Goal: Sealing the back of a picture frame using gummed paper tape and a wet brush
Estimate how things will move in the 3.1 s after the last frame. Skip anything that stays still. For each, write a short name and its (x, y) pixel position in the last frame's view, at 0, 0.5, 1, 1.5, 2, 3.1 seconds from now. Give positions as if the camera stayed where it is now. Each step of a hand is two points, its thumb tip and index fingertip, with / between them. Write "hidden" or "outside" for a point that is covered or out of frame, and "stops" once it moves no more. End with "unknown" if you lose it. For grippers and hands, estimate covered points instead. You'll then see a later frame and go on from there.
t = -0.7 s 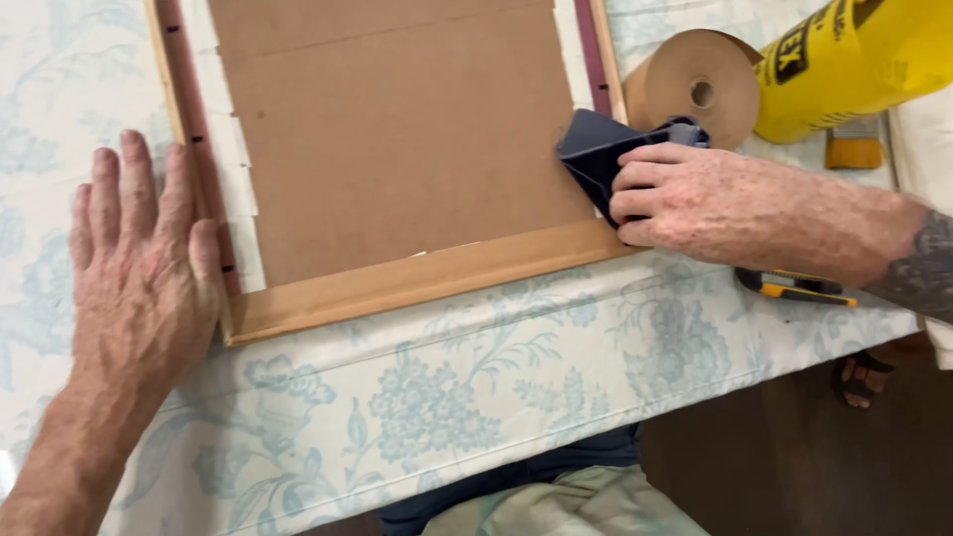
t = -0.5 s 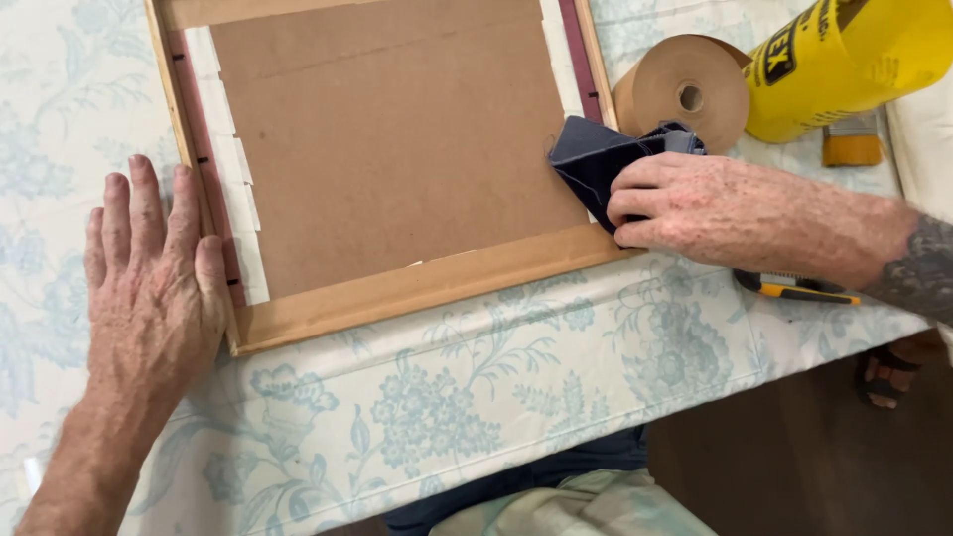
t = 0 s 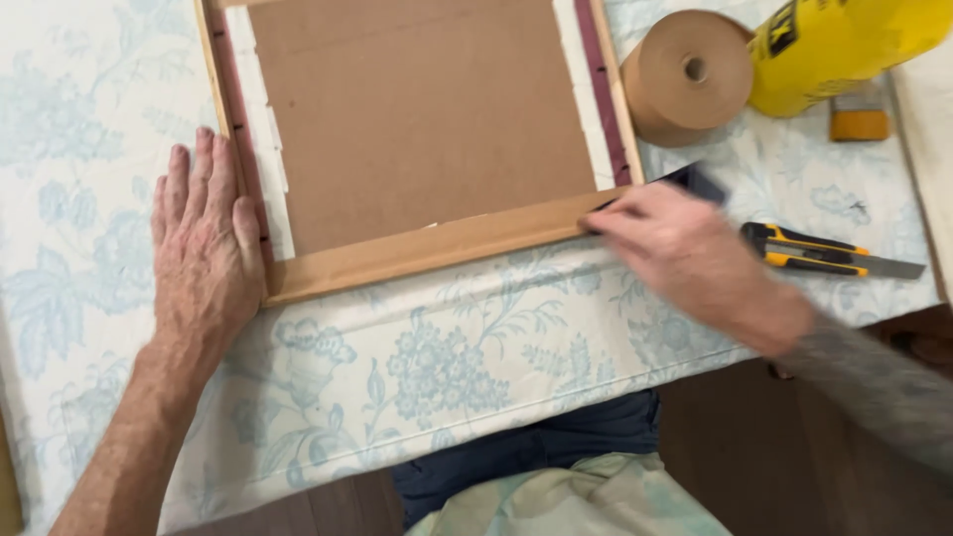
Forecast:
large wooden picture frame: (424, 104) (424, 104) (424, 104) (424, 104) (424, 104) (408, 49)
dark blue cloth: (677, 191) (341, 321) (642, 258) (739, 226) (840, 192) (840, 192)
left hand: (242, 208)/(221, 144) (243, 202)/(211, 139) (237, 207)/(213, 145) (430, 341)/(447, 325) (423, 297)/(440, 284) (249, 75)/(238, 60)
right hand: (614, 244)/(601, 216) (425, 282)/(401, 264) (564, 265)/(548, 236) (689, 153)/(724, 71) (556, 28)/outside (563, 153)/(600, 77)

